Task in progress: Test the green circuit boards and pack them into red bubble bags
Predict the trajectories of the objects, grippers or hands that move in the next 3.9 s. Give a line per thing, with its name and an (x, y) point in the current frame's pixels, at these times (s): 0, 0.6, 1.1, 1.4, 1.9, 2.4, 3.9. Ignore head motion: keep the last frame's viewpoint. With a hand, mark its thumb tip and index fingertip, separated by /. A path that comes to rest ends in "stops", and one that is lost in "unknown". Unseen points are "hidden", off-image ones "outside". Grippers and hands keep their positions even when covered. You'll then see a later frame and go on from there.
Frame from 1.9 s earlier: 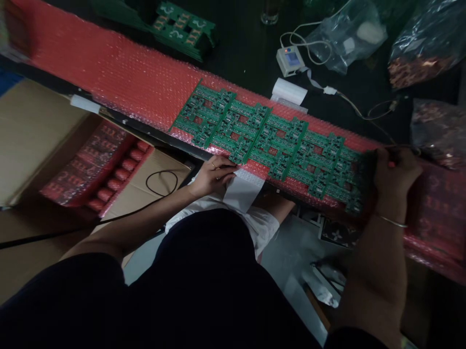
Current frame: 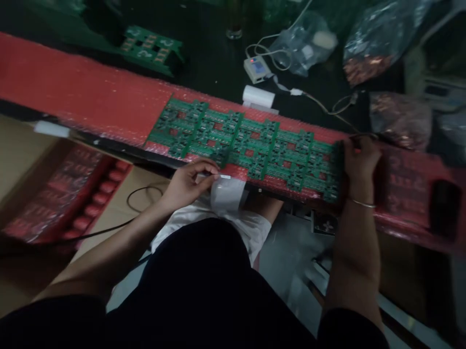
test cable with connector: (337, 115) (344, 111) (353, 117) (344, 117) (322, 113) (313, 120) (324, 124)
small white label strip: (225, 176) (330, 149) (339, 153) (334, 150) (321, 172) (323, 168) hidden
left hand: (222, 175)/(220, 176) (323, 146)/(322, 148) (335, 150)/(332, 152) (327, 146)/(328, 150) (317, 167)/(319, 171) (318, 164)/(320, 168) (311, 175)/(315, 180)
right hand: (345, 143)/(348, 145) (369, 140)/(366, 140) (348, 154)/(362, 149) (352, 154)/(363, 148) (339, 156)/(342, 148) (342, 148)/(347, 145) (334, 192)/(333, 187)

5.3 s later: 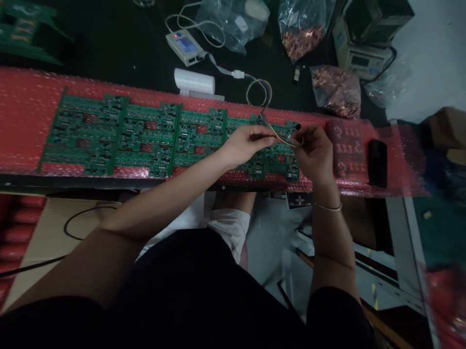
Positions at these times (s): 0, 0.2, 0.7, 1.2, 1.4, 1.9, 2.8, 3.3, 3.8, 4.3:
test cable with connector: (262, 107) (258, 105) (255, 106) (269, 94) (275, 89) (272, 91) (267, 93) stops
left hand: (276, 141)/(278, 142) (263, 151)/(269, 142) (262, 158)/(266, 137) (278, 157)/(279, 144) (290, 158)/(289, 144) (287, 169)/(286, 151) (267, 191)/(266, 171) (270, 190)/(270, 170) (283, 196)/(288, 183) (280, 195)/(285, 185)
right hand: (286, 140)/(295, 138) (279, 143)/(284, 139) (272, 140)/(273, 134) (314, 113)/(310, 124) (321, 115)/(314, 124) (305, 120)/(305, 125) (290, 117)/(294, 124) stops

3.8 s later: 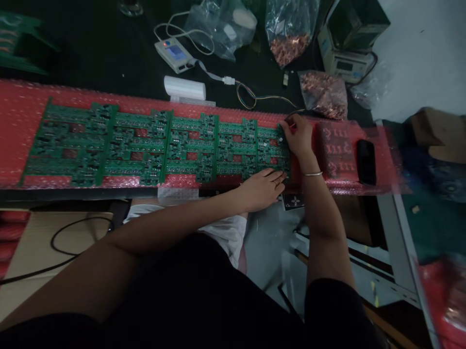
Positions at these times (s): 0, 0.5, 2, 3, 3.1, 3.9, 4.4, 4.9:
test cable with connector: (258, 99) (257, 98) (260, 110) (252, 110) (251, 112) (250, 113) stops
left hand: (278, 198)/(282, 185) (275, 198)/(280, 187) (259, 188)/(260, 167) (266, 176)/(271, 164) (266, 176)/(271, 165) (267, 181)/(271, 165) (258, 183)/(256, 156) (241, 192)/(243, 169)
right hand: (280, 121)/(284, 127) (280, 122)/(284, 127) (283, 156)/(287, 160) (285, 154)/(282, 153) (282, 154)/(279, 152) (278, 155)/(276, 153) stops

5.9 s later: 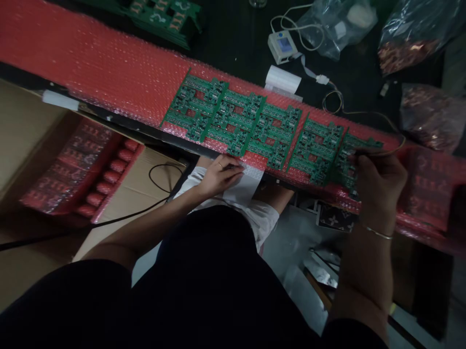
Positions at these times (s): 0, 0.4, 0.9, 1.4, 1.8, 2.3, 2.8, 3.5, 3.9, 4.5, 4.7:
test cable with connector: (348, 113) (346, 114) (344, 113) (344, 112) (345, 112) (346, 114) (346, 115) (345, 115) (352, 111) (361, 103) (360, 104)
small white label strip: hidden hidden hidden hidden hidden hidden hidden hidden (268, 155) (341, 146) (339, 148)
left hand: (242, 174)/(244, 171) (236, 175)/(242, 171) (230, 178)/(236, 173) (239, 179)/(243, 175) (242, 179)/(246, 174) (239, 176)/(242, 170) (240, 174)/(242, 171) (239, 173)/(240, 175) (265, 155)/(263, 155) (337, 148)/(331, 147) (335, 148)/(329, 149)
right hand: (359, 157)/(363, 154) (360, 158)/(361, 154) (355, 161)/(356, 157) (353, 160)/(353, 156) (353, 161)/(353, 157) (357, 163)/(358, 157) (357, 165)/(358, 158) (356, 165)/(357, 160) (368, 155)/(366, 154) (347, 150)/(347, 149) (346, 148)/(342, 154)

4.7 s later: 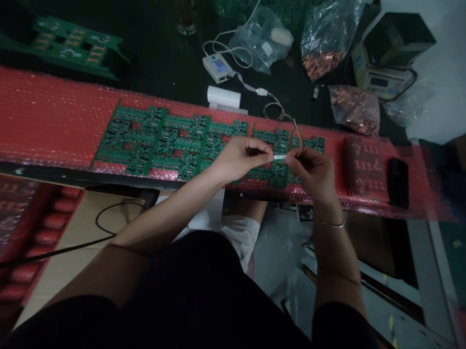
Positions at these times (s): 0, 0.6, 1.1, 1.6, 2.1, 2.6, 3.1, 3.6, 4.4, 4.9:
test cable with connector: (283, 116) (271, 119) (270, 119) (279, 109) (278, 121) (279, 122) (276, 124) (276, 124) (277, 130) (273, 123)
small white label strip: (280, 157) (269, 167) (268, 169) (272, 156) (276, 162) hidden hidden hidden (263, 174) hidden
left hand: (276, 159)/(273, 160) (263, 163)/(267, 167) (263, 165)/(267, 170) (268, 157)/(269, 160) (276, 164)/(273, 165) (264, 169)/(267, 172) (253, 175)/(258, 179) (254, 175)/(258, 179) (265, 175)/(264, 173) (252, 169)/(258, 165)
right hand: (284, 157)/(285, 161) (286, 144)/(291, 149) (279, 144)/(284, 146) (281, 145)/(285, 147) (278, 164)/(281, 168) (284, 168)/(289, 173) (279, 180)/(281, 184) (282, 178)/(281, 178) (267, 179)/(268, 175) (269, 163)/(269, 168)

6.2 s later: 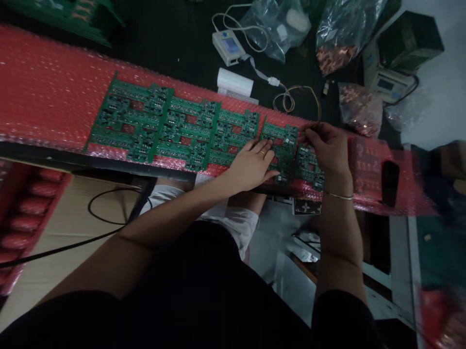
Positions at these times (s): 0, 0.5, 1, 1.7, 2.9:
test cable with connector: (290, 97) (292, 104) (291, 93) (291, 107) (294, 107)
left hand: (277, 170)/(272, 153) (279, 168)/(272, 150) (294, 168)/(287, 150) (294, 168)/(287, 151) (269, 186)/(273, 161)
right hand: (304, 131)/(301, 129) (298, 125)/(297, 123) (300, 121)/(301, 120) (291, 122)/(295, 130) (288, 121)/(293, 128)

